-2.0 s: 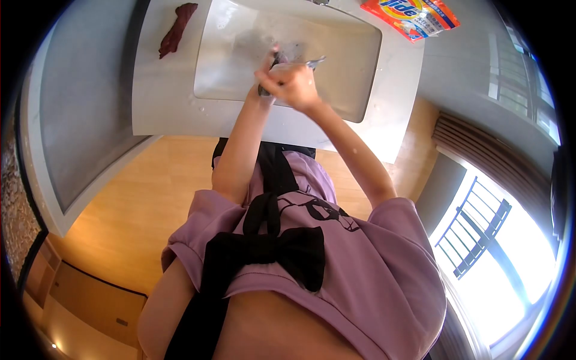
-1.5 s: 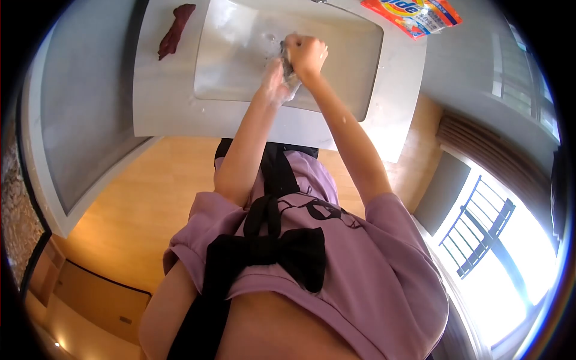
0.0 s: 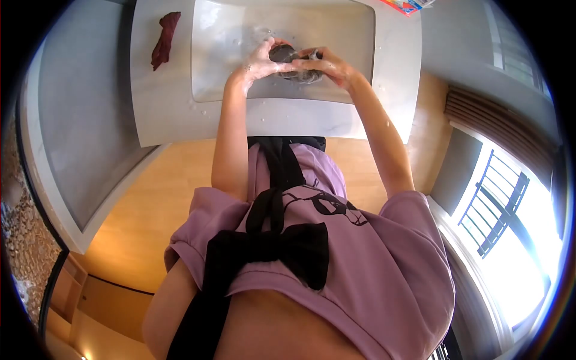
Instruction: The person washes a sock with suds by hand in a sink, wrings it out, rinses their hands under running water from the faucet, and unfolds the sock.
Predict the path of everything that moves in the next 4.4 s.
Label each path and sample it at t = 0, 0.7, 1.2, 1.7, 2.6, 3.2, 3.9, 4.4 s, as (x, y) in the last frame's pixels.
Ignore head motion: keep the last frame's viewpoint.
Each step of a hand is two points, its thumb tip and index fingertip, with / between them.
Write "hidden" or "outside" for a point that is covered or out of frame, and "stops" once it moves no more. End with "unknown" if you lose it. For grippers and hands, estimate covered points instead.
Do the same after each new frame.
gray soapy sock: (295, 63) (293, 52) (268, 56) (290, 59) (299, 65) (314, 58) (288, 46) (282, 49)
left hand: (294, 66)/(288, 47) (270, 35)/(278, 42) (259, 59)/(279, 45) (280, 35)/(294, 36) (298, 34)/(305, 43) (303, 60)/(311, 53) (272, 26)/(288, 27) (282, 39)/(297, 45)
right hand: (298, 63)/(297, 57) (298, 19)/(300, 26) (260, 70)/(258, 61) (279, 32)/(283, 27) (294, 32)/(299, 33) (312, 75)/(311, 61) (297, 32)/(297, 38) (268, 53)/(276, 52)

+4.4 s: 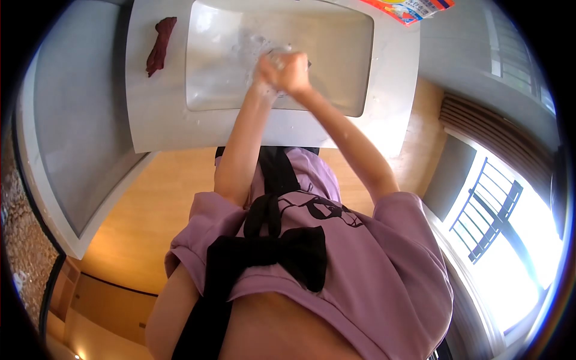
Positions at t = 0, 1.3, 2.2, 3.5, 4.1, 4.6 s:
gray soapy sock: (277, 61) (280, 68) (286, 69) (273, 65) (295, 61) (284, 82)
left hand: (277, 51)/(293, 57) (272, 53)/(290, 56) (282, 63)/(283, 49) (261, 55)/(275, 55) (286, 34)/(294, 47) (288, 48)/(293, 38)
right hand: (263, 65)/(271, 63) (264, 66)/(278, 69) (286, 55)/(290, 58) (251, 74)/(273, 80) (309, 13)/(310, 17) (281, 70)/(292, 69)

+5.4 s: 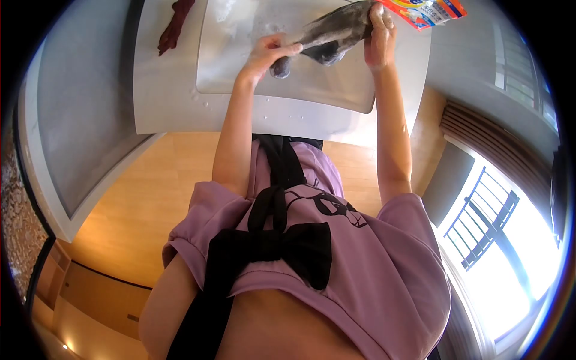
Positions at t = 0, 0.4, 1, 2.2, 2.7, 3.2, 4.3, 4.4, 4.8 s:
gray soapy sock: (328, 36) (298, 65) (301, 49) (283, 47) (285, 55) (281, 48) (310, 49) (316, 43) (303, 39)
left hand: (302, 52)/(289, 54) (296, 34)/(305, 36) (296, 36)/(306, 41) (265, 29)/(272, 30) (269, 35)/(289, 33) (277, 34)/(292, 35) (297, 46)/(292, 47) (307, 37)/(298, 44) (300, 24)/(308, 30)
right hand: (377, 6)/(366, 5) (290, 36)/(299, 42) (289, 45)/(297, 55) (302, 25)/(295, 29) (278, 22)/(286, 32) (268, 35)/(274, 39) (331, 34)/(325, 39) (342, 31)/(336, 37) (306, 28)/(308, 44)

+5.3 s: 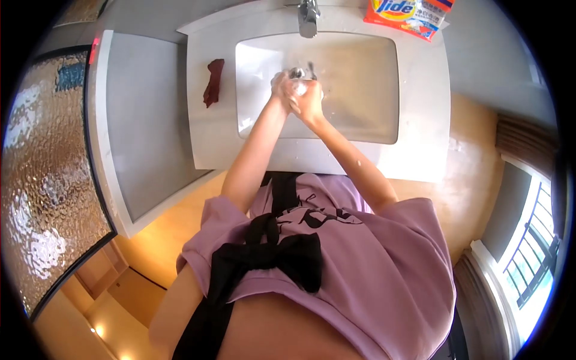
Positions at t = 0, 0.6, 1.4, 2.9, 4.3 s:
gray soapy sock: (298, 78) (304, 79) (317, 98) (303, 101) (310, 94)
left hand: (293, 69)/(302, 71) (302, 76)/(313, 77) (306, 97)/(309, 74) (292, 79)/(306, 82) (298, 88)/(310, 81)
right hand: (283, 84)/(293, 91) (292, 81)/(299, 89) (310, 97)/(330, 94) (289, 72)/(297, 76) (313, 96)/(316, 73)

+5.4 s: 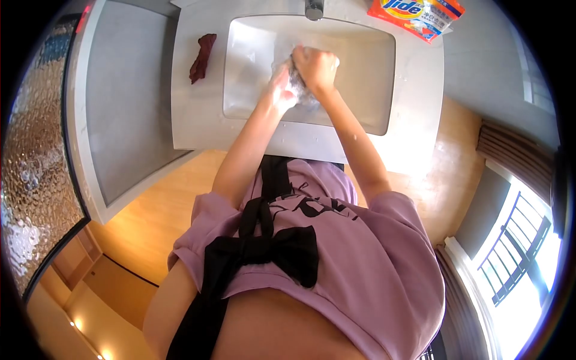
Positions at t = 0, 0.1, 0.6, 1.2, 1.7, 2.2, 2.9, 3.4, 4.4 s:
gray soapy sock: (300, 83) (302, 88) (303, 89) (313, 79) (308, 64) (306, 71) (292, 84) (292, 69) (307, 79)
left hand: (288, 59)/(303, 58) (288, 60)/(302, 59) (290, 55)/(304, 56) (295, 92)/(292, 77) (273, 59)/(288, 60) (298, 84)/(303, 86) (275, 54)/(276, 65) (272, 53)/(279, 61) (296, 55)/(308, 53)
right hand: (290, 55)/(300, 63) (289, 55)/(296, 67) (288, 50)/(298, 58) (314, 69)/(321, 68) (332, 37)/(328, 49) (325, 25)/(318, 34) (299, 80)/(299, 80) (319, 42)/(308, 47) (297, 49)/(298, 45)

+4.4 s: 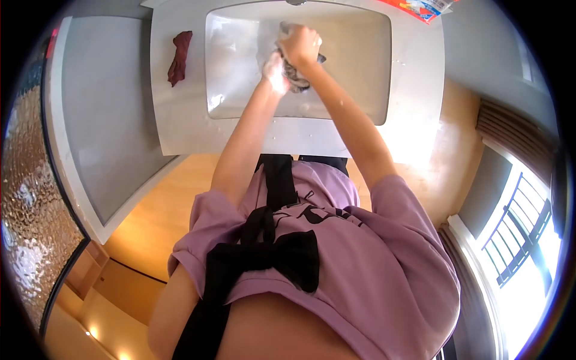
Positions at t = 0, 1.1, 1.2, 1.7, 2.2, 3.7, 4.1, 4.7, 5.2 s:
gray soapy sock: (295, 70) (295, 60) (300, 63) (300, 61) (283, 64) (280, 58) (288, 69) (293, 71) (283, 55)
left hand: (280, 45)/(294, 41) (296, 37)/(307, 42) (297, 42)/(305, 46) (290, 43)/(298, 44) (279, 40)/(292, 43) (253, 47)/(270, 53) (284, 49)/(296, 49) (292, 50)/(310, 51) (289, 50)/(301, 55)
right hand: (281, 38)/(282, 32) (296, 42)/(302, 47) (298, 44)/(305, 50) (297, 37)/(303, 46) (276, 47)/(285, 49) (307, 29)/(296, 35) (283, 48)/(291, 53) (289, 41)/(296, 49) (270, 59)/(277, 63)

